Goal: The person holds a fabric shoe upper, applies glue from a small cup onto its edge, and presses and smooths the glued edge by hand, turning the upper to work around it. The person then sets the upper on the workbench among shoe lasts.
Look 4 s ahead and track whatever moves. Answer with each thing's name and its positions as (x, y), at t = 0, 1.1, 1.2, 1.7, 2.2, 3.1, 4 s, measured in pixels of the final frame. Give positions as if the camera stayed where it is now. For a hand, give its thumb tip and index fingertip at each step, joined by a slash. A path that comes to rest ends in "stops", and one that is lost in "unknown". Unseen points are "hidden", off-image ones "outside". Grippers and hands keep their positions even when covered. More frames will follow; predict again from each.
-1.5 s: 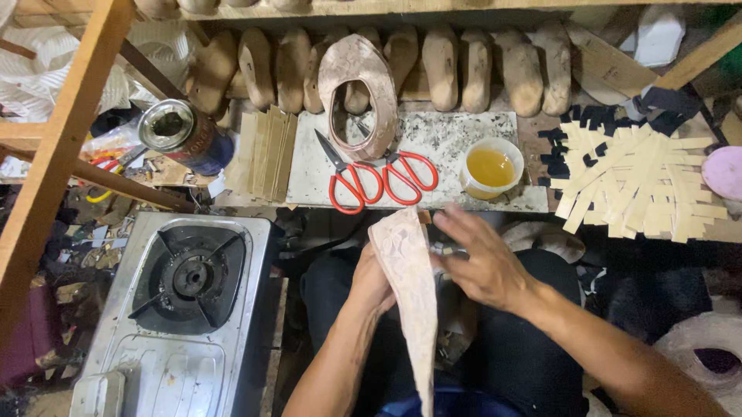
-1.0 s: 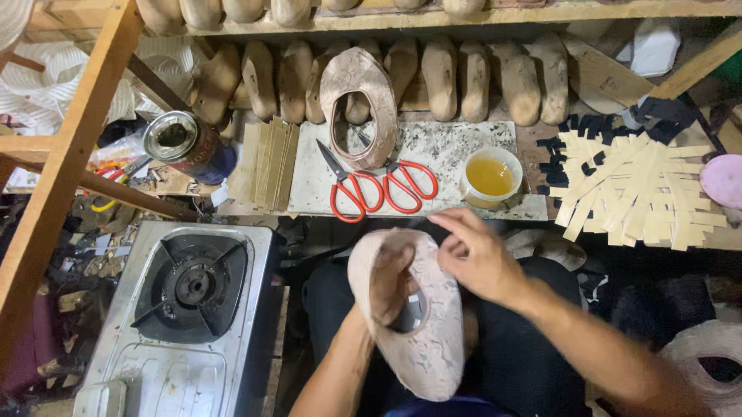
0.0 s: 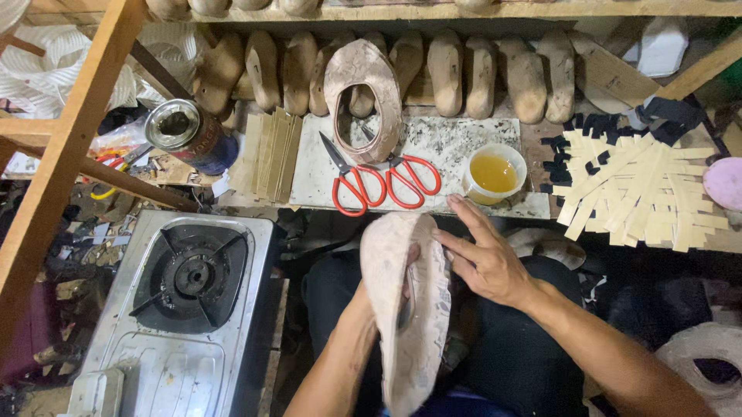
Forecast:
left hand: (412, 244)/(427, 241) (406, 269)/(419, 268) (405, 267)/(417, 268) (408, 266)/(423, 260) (409, 266)/(424, 264) (410, 278)/(425, 283) (428, 292)/(447, 292)
right hand: (450, 260)/(431, 239) (470, 204)/(480, 178) (474, 202)/(489, 173) (456, 293)/(443, 270) (466, 287)/(443, 279) (475, 200)/(487, 170) (461, 280)/(438, 267)

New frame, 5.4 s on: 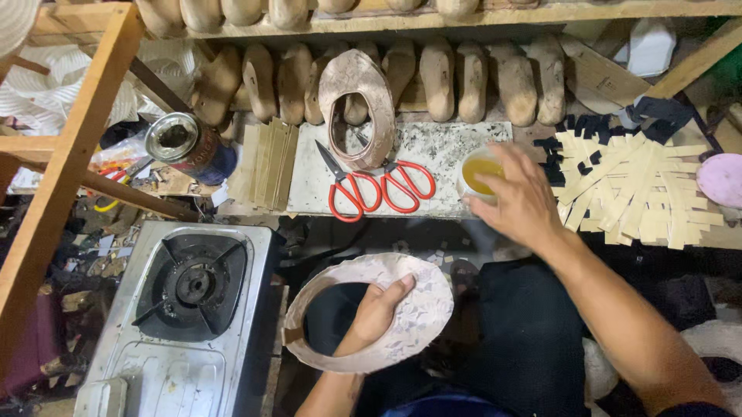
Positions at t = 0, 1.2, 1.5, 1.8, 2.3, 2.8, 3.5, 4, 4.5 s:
pale pink lace fabric shoe upper: (392, 319) (388, 322) (389, 317) (378, 328) (377, 301) (412, 307) (415, 307) (415, 309) (398, 300)
left hand: (409, 280)/(424, 277) (405, 283)/(422, 277) (402, 273)/(420, 270) (382, 262)/(396, 260) (367, 259)/(378, 252) (418, 269)/(425, 236) (425, 272)/(423, 226) (424, 275)/(427, 230) (394, 264)/(399, 250)
right hand: (466, 205)/(475, 181) (469, 297)/(449, 292) (471, 296)/(453, 287) (474, 268)/(460, 255) (474, 202)/(486, 180) (453, 263)/(435, 241) (467, 259)/(444, 250) (462, 256)/(438, 248) (473, 213)/(470, 191)

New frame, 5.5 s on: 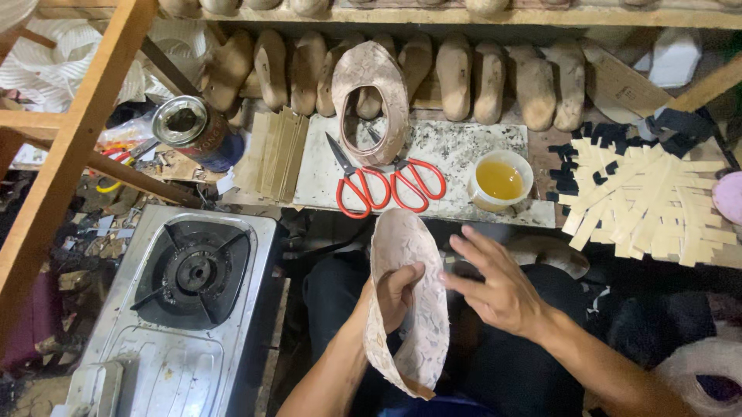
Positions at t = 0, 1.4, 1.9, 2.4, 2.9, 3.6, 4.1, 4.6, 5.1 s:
pale pink lace fabric shoe upper: (415, 303) (394, 277) (403, 277) (387, 257) (372, 266) (394, 280) (410, 267) (403, 281) (399, 270)
left hand: (418, 268)/(424, 252) (410, 270)/(422, 276) (425, 275)/(440, 278) (411, 254)/(404, 269) (414, 275)/(422, 278) (420, 273)/(433, 270) (424, 269)/(433, 263) (429, 279)/(443, 280) (431, 273)/(446, 271)
right hand: (466, 285)/(444, 273) (481, 246)/(480, 241) (464, 288)/(442, 272) (459, 300)/(445, 284) (479, 232)/(486, 205) (449, 304)/(431, 276) (465, 318)/(436, 305) (469, 289)/(446, 290) (465, 332)/(442, 324)

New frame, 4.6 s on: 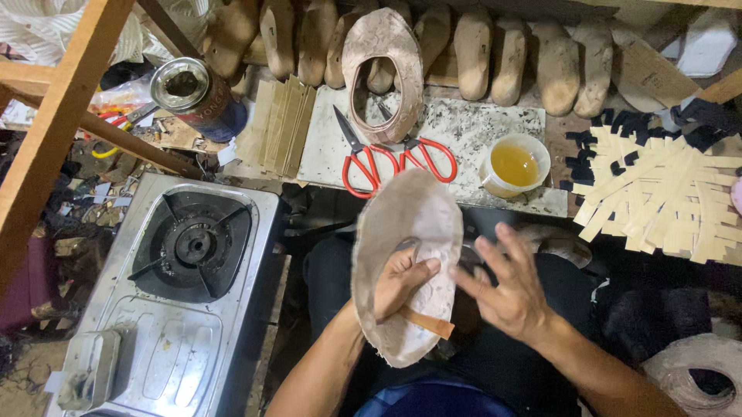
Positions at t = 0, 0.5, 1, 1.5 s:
pale pink lace fabric shoe upper: (406, 264) (403, 253) (372, 263) (402, 283)
left hand: (432, 263)/(447, 265) (435, 257)/(449, 256) (417, 253)/(426, 260) (407, 289)/(414, 287)
right hand: (473, 275)/(450, 275) (465, 317)/(444, 308) (456, 318)/(469, 269) (493, 328)/(547, 283)

